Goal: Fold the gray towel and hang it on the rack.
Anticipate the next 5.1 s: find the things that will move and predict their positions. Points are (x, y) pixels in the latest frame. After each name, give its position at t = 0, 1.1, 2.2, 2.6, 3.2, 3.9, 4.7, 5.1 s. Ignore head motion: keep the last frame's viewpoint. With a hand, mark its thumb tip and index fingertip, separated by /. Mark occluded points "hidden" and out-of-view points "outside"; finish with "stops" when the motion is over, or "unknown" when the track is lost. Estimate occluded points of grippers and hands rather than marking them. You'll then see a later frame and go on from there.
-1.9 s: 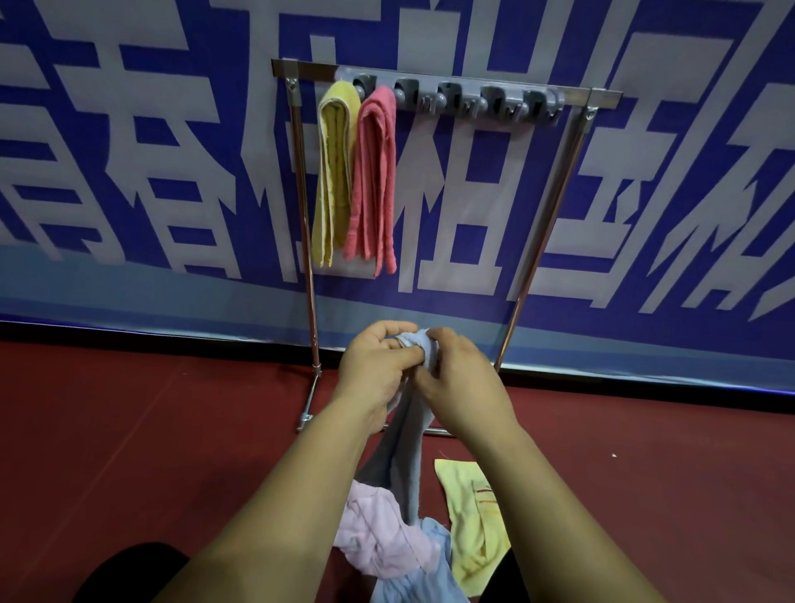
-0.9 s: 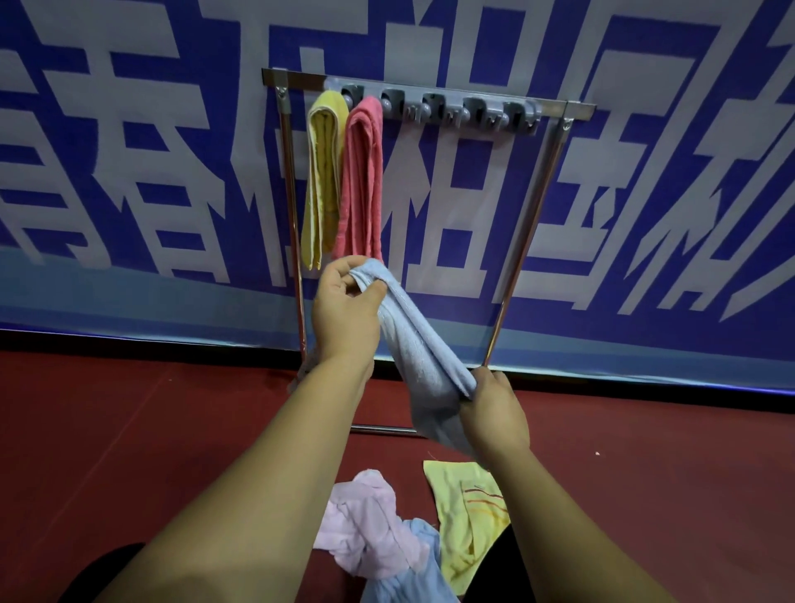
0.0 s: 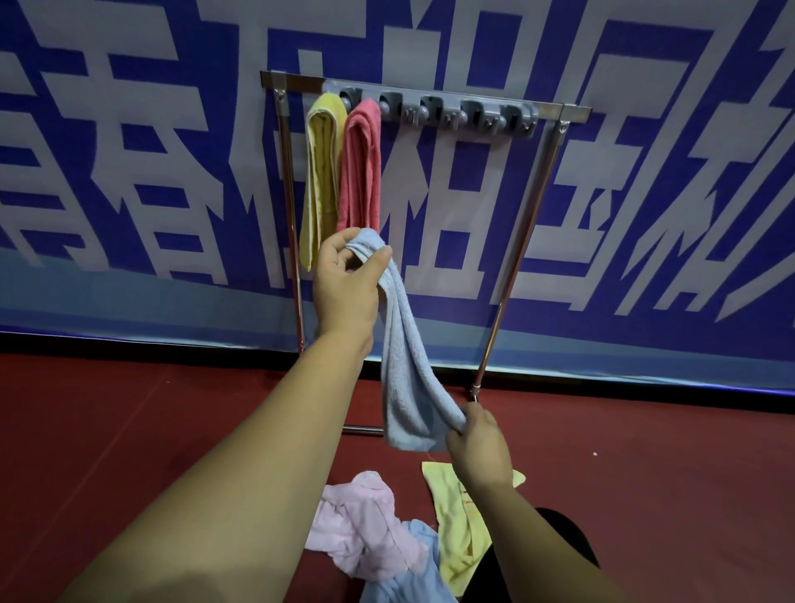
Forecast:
gray towel with stripes: (402, 348) (416, 373) (426, 378) (428, 360) (447, 253) (441, 158) (399, 186) (396, 193)
left hand: (386, 253)/(365, 236) (410, 300)/(407, 275) (428, 346)/(414, 306) (401, 279)/(407, 287) (455, 142)/(474, 140) (424, 117)/(428, 115) (395, 94)/(405, 96) (394, 96)/(394, 121)
right hand: (460, 433)/(461, 427) (425, 303)/(418, 322) (448, 312)/(441, 312) (456, 280)/(446, 285) (497, 149)/(482, 175) (453, 104)/(451, 111) (429, 106)/(413, 103) (433, 125)/(423, 126)

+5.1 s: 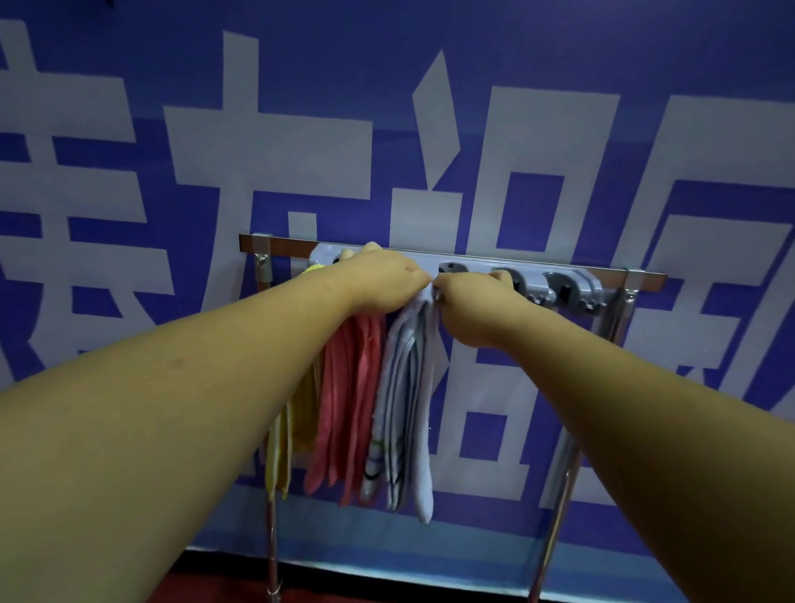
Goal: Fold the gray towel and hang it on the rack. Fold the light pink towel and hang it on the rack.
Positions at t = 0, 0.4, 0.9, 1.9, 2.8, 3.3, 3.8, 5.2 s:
left hand: (403, 270)/(404, 300) (407, 281)/(391, 281) outside/(399, 502) outside outside outside outside outside
right hand: (459, 305)/(444, 302) (541, 340)/(533, 306) outside/(626, 576) outside outside outside outside outside

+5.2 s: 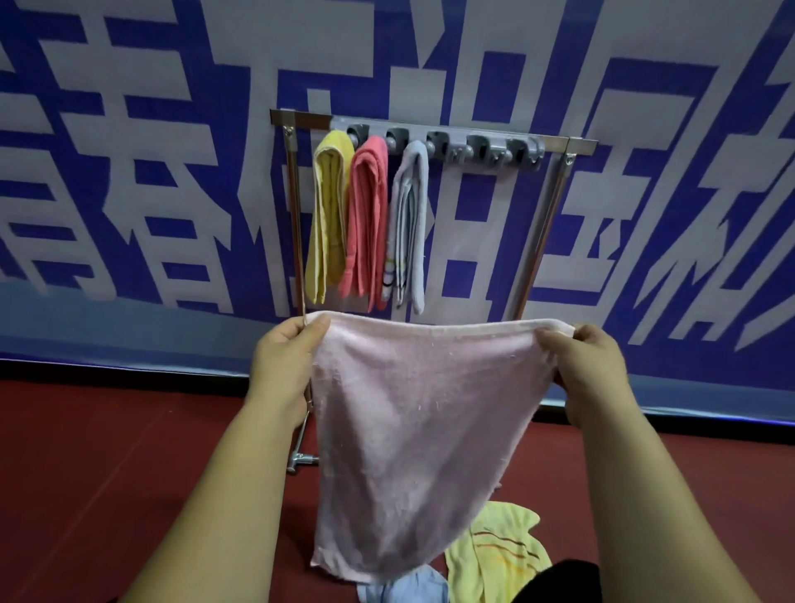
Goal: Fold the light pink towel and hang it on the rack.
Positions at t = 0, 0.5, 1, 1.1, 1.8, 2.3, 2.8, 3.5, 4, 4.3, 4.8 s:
light pink towel: (416, 435) (413, 481) (424, 493) (420, 496) (407, 487) (393, 459) (382, 448) (392, 453) (399, 444) (400, 448) (410, 414)
left hand: (326, 319)/(333, 323) (375, 358)/(389, 365) (434, 378)/(449, 386) (430, 381)/(446, 392) (413, 386)/(429, 378) (396, 349)/(411, 345) (383, 348)/(403, 341) (368, 347)/(385, 344) (359, 334)/(378, 329) (366, 333)/(381, 325) (369, 303)/(379, 301)
right hand: (540, 333)/(545, 339) (481, 360)/(482, 370) (439, 390)/(441, 385) (443, 390)/(438, 386) (438, 405)/(431, 389) (418, 432)/(425, 416) (411, 443)/(402, 426) (443, 408)/(454, 408) (454, 370)/(466, 375) (472, 356)/(484, 362) (489, 314)/(504, 308)

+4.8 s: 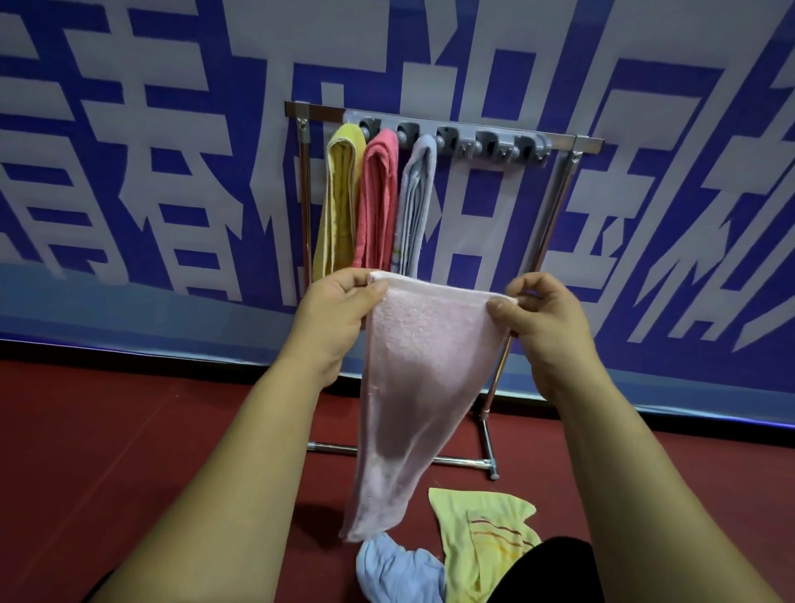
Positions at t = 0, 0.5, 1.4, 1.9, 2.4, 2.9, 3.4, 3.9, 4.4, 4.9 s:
light pink towel: (416, 392) (427, 409) (429, 442) (430, 440) (428, 422) (435, 416) (438, 425) (451, 405) (464, 402) (461, 412)
left hand: (380, 287)/(389, 285) (391, 300)/(399, 298) (443, 339)/(445, 336) (452, 343)/(454, 331) (425, 319)/(444, 307) (438, 336)/(436, 310) (448, 374)/(435, 358) (443, 385)/(436, 373) (436, 373)/(439, 350) (459, 382)/(451, 378)
right hand: (493, 299)/(507, 294) (494, 309)/(491, 312) (447, 325)/(454, 319) (468, 320)/(459, 313) (460, 330)/(449, 319) (462, 304)/(454, 296) (478, 315)/(465, 307) (489, 303)/(481, 301) (502, 300)/(486, 293) (507, 304)/(489, 296)

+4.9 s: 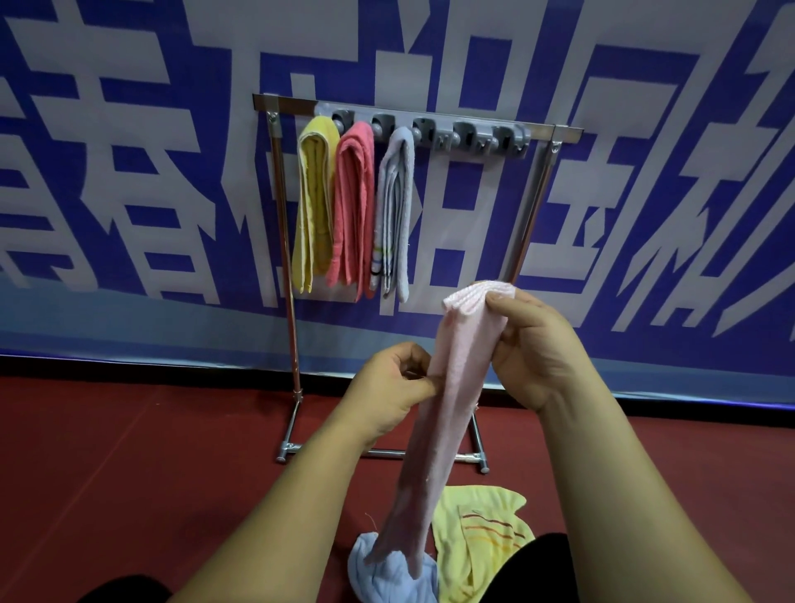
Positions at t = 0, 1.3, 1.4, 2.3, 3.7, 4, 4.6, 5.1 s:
light pink towel: (443, 416) (427, 444) (418, 452) (448, 455) (425, 419) (405, 428) (416, 425) (413, 415)
left hand: (442, 384)/(433, 380) (428, 383)/(435, 371) (419, 396)/(427, 373) (433, 405)/(438, 394) (437, 386)/(425, 334) (421, 376)/(400, 336) (413, 377)/(396, 338) (392, 344)/(385, 332)
right hand: (487, 303)/(468, 295) (465, 354)/(464, 384) (445, 403)/(431, 425) (457, 373)/(452, 375) (454, 344)/(441, 348) (441, 359)/(433, 359) (440, 366)/(431, 371) (428, 344)/(423, 354)

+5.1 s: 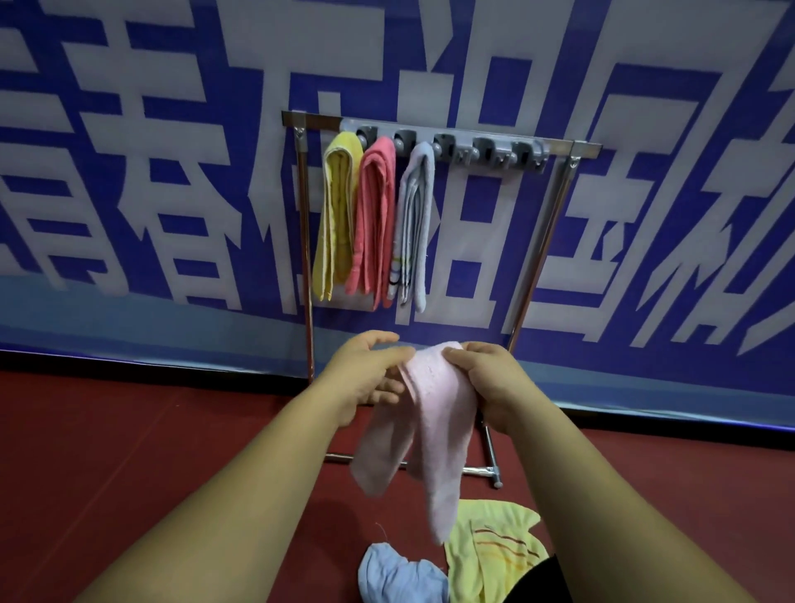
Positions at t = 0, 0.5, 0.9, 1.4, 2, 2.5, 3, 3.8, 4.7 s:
light pink towel: (429, 423) (474, 370) (486, 303) (486, 281) (458, 214) (430, 270) (436, 276) (436, 262) (436, 262)
left hand: (411, 352)/(403, 340) (476, 275)/(514, 272) (530, 226)/(555, 214) (491, 197)/(517, 195) (459, 131)/(472, 133) (470, 135)/(465, 127) (438, 146)/(468, 161) (449, 150)/(439, 103) (449, 445)/(435, 421)
right hand: (446, 353)/(440, 362) (504, 277)/(492, 283) (602, 210)/(584, 219) (553, 193)/(549, 205) (505, 140)/(496, 124) (483, 168)/(472, 143) (495, 174)/(468, 159) (547, 181)/(543, 158) (489, 464)/(500, 452)

